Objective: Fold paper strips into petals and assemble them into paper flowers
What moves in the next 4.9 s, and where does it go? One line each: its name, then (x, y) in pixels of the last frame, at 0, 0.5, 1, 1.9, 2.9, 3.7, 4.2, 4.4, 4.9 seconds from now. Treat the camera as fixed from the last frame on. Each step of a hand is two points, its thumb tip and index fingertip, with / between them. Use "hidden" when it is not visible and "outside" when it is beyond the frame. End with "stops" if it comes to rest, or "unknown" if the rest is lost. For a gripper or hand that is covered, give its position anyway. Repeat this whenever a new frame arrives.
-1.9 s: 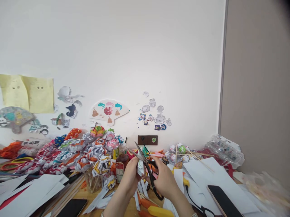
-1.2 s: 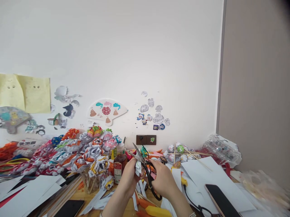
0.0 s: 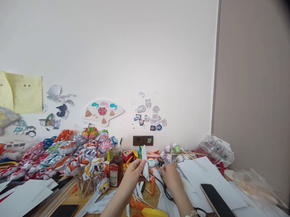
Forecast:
white folded paper petal bundle: (145, 163) (146, 161) (145, 161) (153, 163) (153, 168) (154, 173) (158, 166) stops
left hand: (149, 158)/(148, 167) (149, 159)/(144, 170) (148, 158)/(144, 169) (158, 164)/(155, 172) (159, 165)/(158, 177) (158, 166)/(160, 176) (162, 167)/(158, 181) stops
right hand: (160, 167)/(159, 173) (147, 158)/(147, 162) (146, 159)/(145, 160) (156, 154)/(154, 151) (157, 154)/(154, 149) (155, 156)/(154, 155) (159, 153)/(157, 149) (156, 154)/(155, 149) (157, 155)/(154, 150)

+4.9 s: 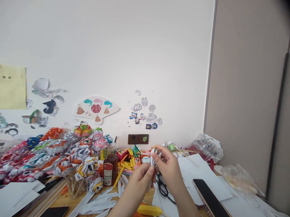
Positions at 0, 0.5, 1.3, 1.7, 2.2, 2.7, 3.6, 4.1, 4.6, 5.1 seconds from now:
white folded paper petal bundle: (153, 164) (154, 171) (152, 167) (152, 166) (153, 165) (154, 163) (151, 160) (149, 163) stops
left hand: (158, 163)/(154, 178) (156, 183)/(150, 158) (155, 172)/(147, 148) (155, 174)/(149, 151) (156, 173)/(158, 156) (152, 169)/(155, 159) (148, 166)/(150, 173) (142, 171)/(149, 152) (142, 166)/(142, 149) (140, 163)/(145, 166)
right hand: (154, 153)/(151, 148) (154, 153)/(150, 146) (155, 156)/(151, 144) (150, 155)/(149, 147) (155, 151)/(153, 145) (155, 150)/(154, 143) (150, 152)/(153, 140) (148, 158)/(147, 144) (147, 167)/(145, 147) (149, 165)/(145, 146)

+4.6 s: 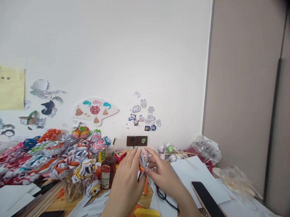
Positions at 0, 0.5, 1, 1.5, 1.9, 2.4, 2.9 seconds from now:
left hand: (140, 168)/(141, 151) (138, 165)/(143, 168) (139, 167)/(140, 175) (137, 166)/(139, 171) (136, 167)/(140, 172) (137, 167)/(140, 175) (138, 168)/(136, 175)
right hand: (145, 169)/(143, 149) (147, 167)/(143, 148) (147, 170)/(146, 156) (145, 178)/(144, 160) (150, 169)/(143, 165) (148, 165)/(145, 171) (148, 168)/(148, 167)

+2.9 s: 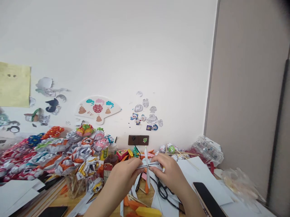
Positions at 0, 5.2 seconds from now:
white folded paper petal bundle: (147, 166) (130, 193)
left hand: (140, 166)/(139, 173) (127, 191)/(129, 188)

